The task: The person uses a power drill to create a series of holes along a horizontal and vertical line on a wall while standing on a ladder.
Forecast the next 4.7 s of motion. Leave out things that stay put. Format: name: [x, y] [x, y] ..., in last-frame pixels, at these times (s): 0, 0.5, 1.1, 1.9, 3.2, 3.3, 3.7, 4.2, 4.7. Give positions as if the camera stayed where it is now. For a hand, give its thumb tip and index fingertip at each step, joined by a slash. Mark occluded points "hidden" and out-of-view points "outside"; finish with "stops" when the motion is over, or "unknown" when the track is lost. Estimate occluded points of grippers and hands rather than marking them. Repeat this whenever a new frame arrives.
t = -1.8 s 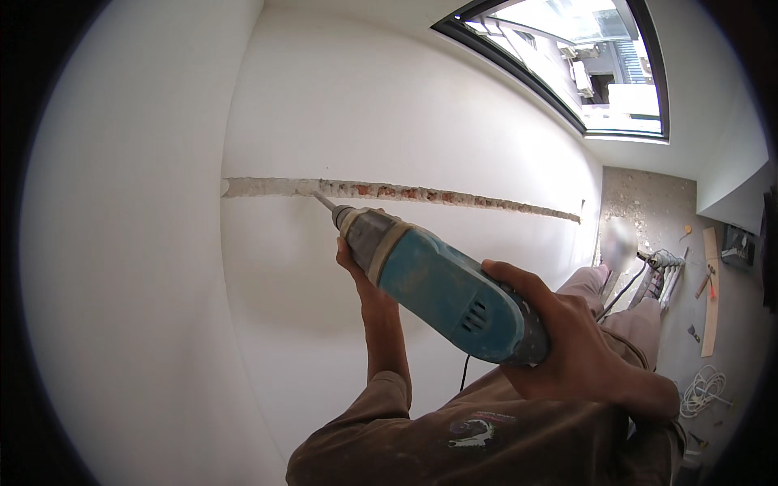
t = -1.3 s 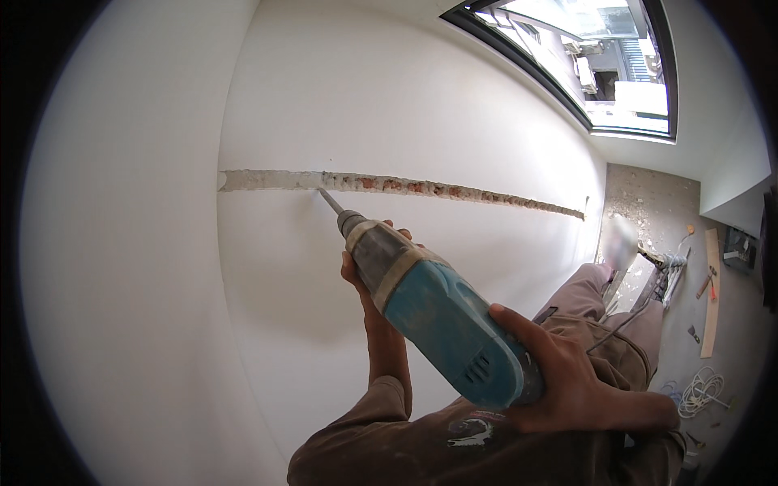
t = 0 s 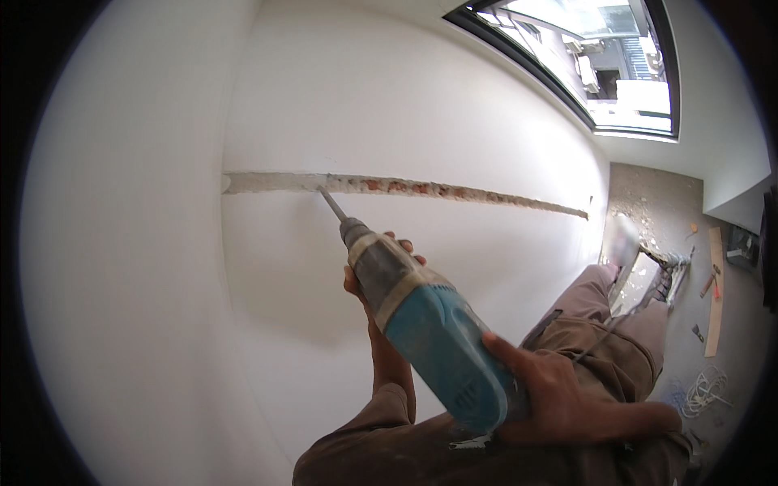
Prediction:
teal Makita hammer drill: [425, 322] [428, 297] [435, 298] [486, 193] [323, 33] [358, 55] [550, 254] [571, 224] [595, 231]
left hand: [334, 269]/[386, 234] [342, 246]/[391, 219] [341, 248]/[391, 215] [341, 187]/[379, 164] [271, 122]/[302, 95] [293, 138]/[320, 115] [447, 221]/[454, 192] [516, 199]/[518, 156] [564, 209]/[561, 188]
right hand: [492, 418]/[488, 324] [488, 390]/[492, 290] [508, 392]/[505, 283] [559, 296]/[597, 144] [295, 86]/[335, 43] [407, 93]/[414, 22] [609, 332]/[627, 249] [633, 267]/[648, 245] [641, 250]/[644, 256]

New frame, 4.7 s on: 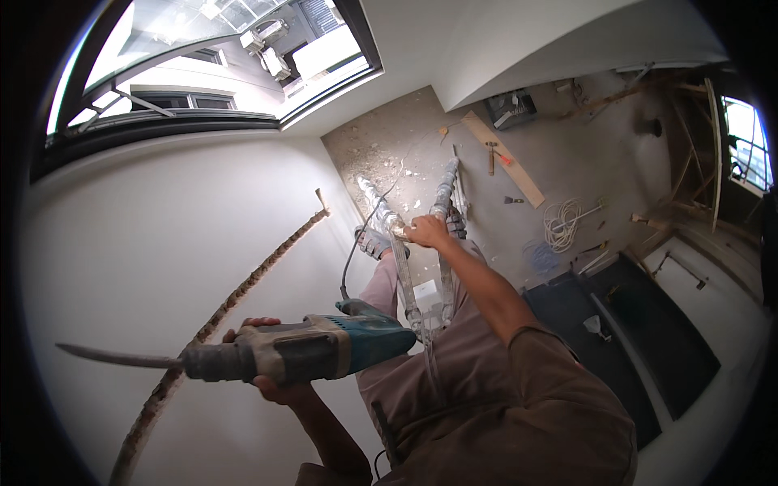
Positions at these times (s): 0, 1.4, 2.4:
teal Makita hammer drill: [319, 346] [369, 379] hidden
left hand: [252, 383]/[233, 326] [361, 469]/[330, 450] unknown
right hand: [405, 229]/[414, 228] [429, 281]/[375, 261] unknown

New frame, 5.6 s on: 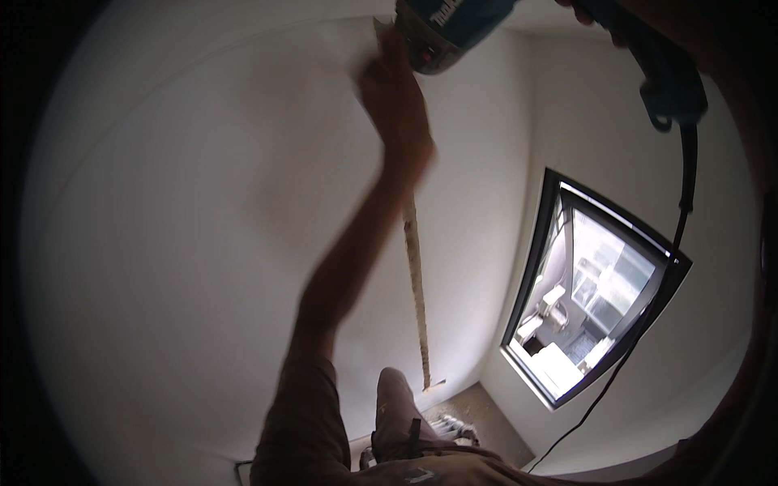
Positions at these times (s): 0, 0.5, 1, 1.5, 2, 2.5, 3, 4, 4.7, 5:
teal Makita hammer drill: [459, 18] [524, 15] [502, 14] [502, 19] [579, 82] [537, 42] [544, 61] [544, 92] [595, 129] [572, 111]
left hand: [395, 28]/[408, 38] [423, 33]/[493, 8] [412, 38]/outside [402, 31]/[455, 3] [474, 66]/[517, 54] [444, 42]/[488, 26] [458, 55]/[498, 42] [457, 76]/[499, 65] [537, 108]/[535, 85] [472, 76]/[520, 70]
right hand: outside [609, 27]/outside [585, 29]/[597, 2] [582, 41]/[588, 15] [660, 138]/[657, 84] [621, 67]/[629, 59] [634, 92]/[632, 83] [615, 133]/[633, 82] [655, 197]/[667, 140] [637, 170]/[649, 112]

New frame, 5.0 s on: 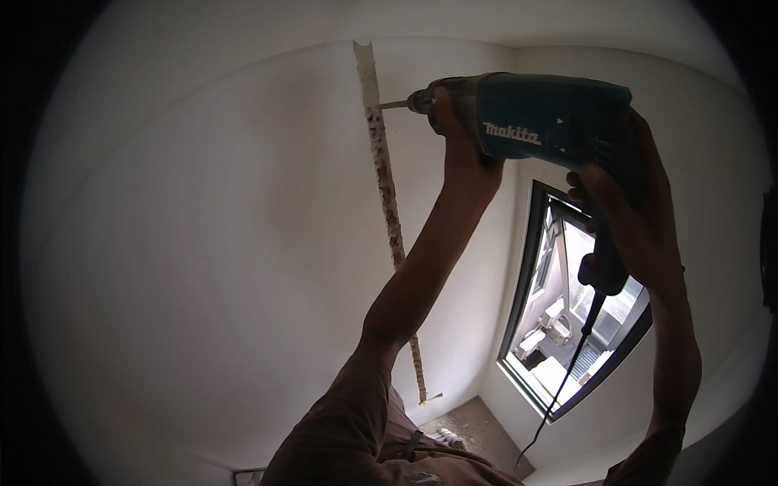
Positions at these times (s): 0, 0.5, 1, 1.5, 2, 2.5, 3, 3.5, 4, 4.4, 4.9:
teal Makita hammer drill: [523, 118] [483, 74] [525, 230] [457, 349] [403, 367] [412, 378] [394, 418] [390, 446] [390, 442] [388, 445] [370, 438]
left hand: [430, 95]/[481, 84] [401, 73]/[449, 53] [437, 178]/[487, 163] [398, 338]/[419, 313] [344, 347]/[365, 325] [366, 356]/[392, 345] [348, 405]/[370, 392] [369, 451]/[351, 443] [353, 447]/[364, 438] [365, 446]/[356, 437] [375, 440]/[355, 431]
right hand: [581, 168]/[602, 108] [551, 100]/[572, 54] [558, 341]/[614, 261] [523, 387]/[531, 363] [449, 445]/[462, 451] [446, 454]/[454, 461] [447, 444]/[457, 452] [479, 445]/[484, 442] [581, 345]/[531, 347] [625, 376]/[567, 429] [540, 388]/[442, 461]

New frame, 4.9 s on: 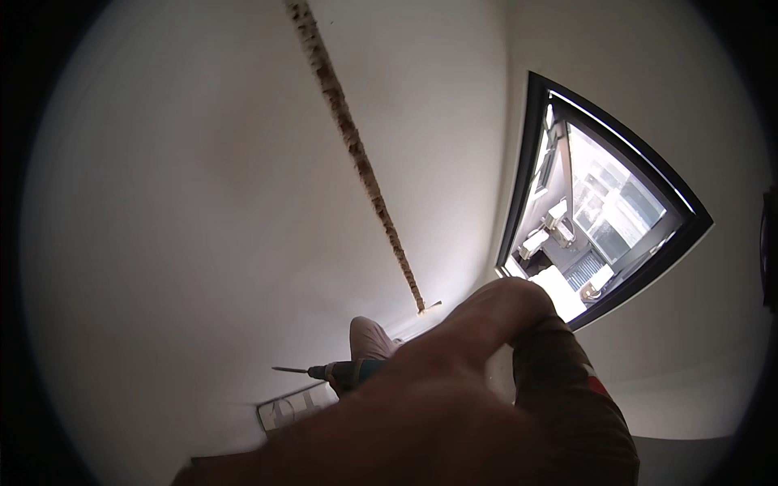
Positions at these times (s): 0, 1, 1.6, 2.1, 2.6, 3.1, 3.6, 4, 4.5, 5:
teal Makita hammer drill: [355, 372] [377, 369] [378, 363] [380, 361] [383, 357] [377, 364] [380, 374] [387, 377] [380, 381] [381, 382]
left hand: [358, 376]/[341, 363] [379, 379]/[340, 364] [385, 368]/[347, 350] [385, 368]/[347, 347] [346, 362]/[356, 348] [375, 374]/[343, 355] [368, 384]/[353, 366] [344, 377]/[363, 360] [336, 381]/[356, 366] [336, 382]/[356, 367]
right hand: outside [411, 409]/[406, 402] [419, 387]/[410, 366] [420, 383]/[409, 364] [422, 379]/[414, 363] [418, 384]/[410, 372] [430, 391]/[421, 368] [441, 400]/[427, 366] [433, 404]/[416, 371] [430, 405]/[415, 370]

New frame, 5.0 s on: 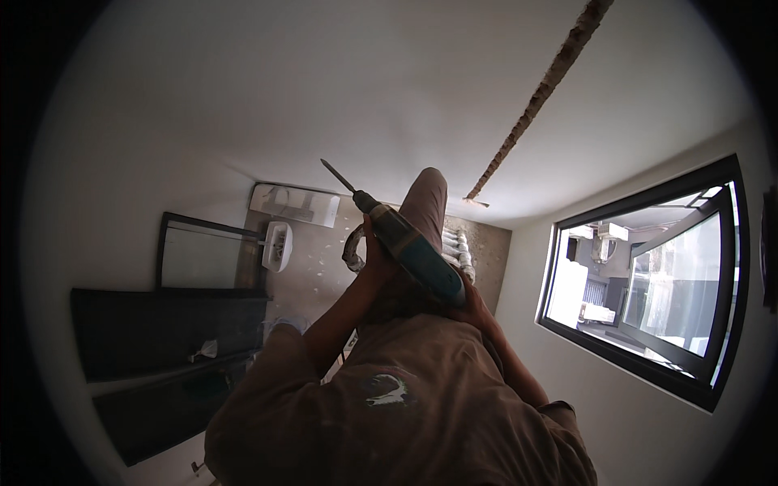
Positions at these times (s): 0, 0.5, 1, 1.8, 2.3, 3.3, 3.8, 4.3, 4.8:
teal Makita hammer drill: [411, 249] [418, 249] [414, 249] [406, 256] [436, 259] [651, 194] [625, 175] [604, 150] [581, 162]
left hand: [364, 217]/[396, 216] [368, 213]/[399, 212] [364, 214]/[396, 212] [356, 222]/[394, 219] [386, 226]/[416, 220] [673, 73]/[688, 112] [648, 86]/[651, 105] [634, 78]/[631, 86] [630, 82]/[625, 94]
right hand: [441, 307]/[452, 262] [441, 304]/[453, 266] [439, 304]/[450, 263] [433, 309]/[444, 265] [469, 324]/[483, 278] [556, 284]/[576, 268] [547, 256]/[572, 234] [524, 220]/[532, 209] [498, 224]/[512, 209]

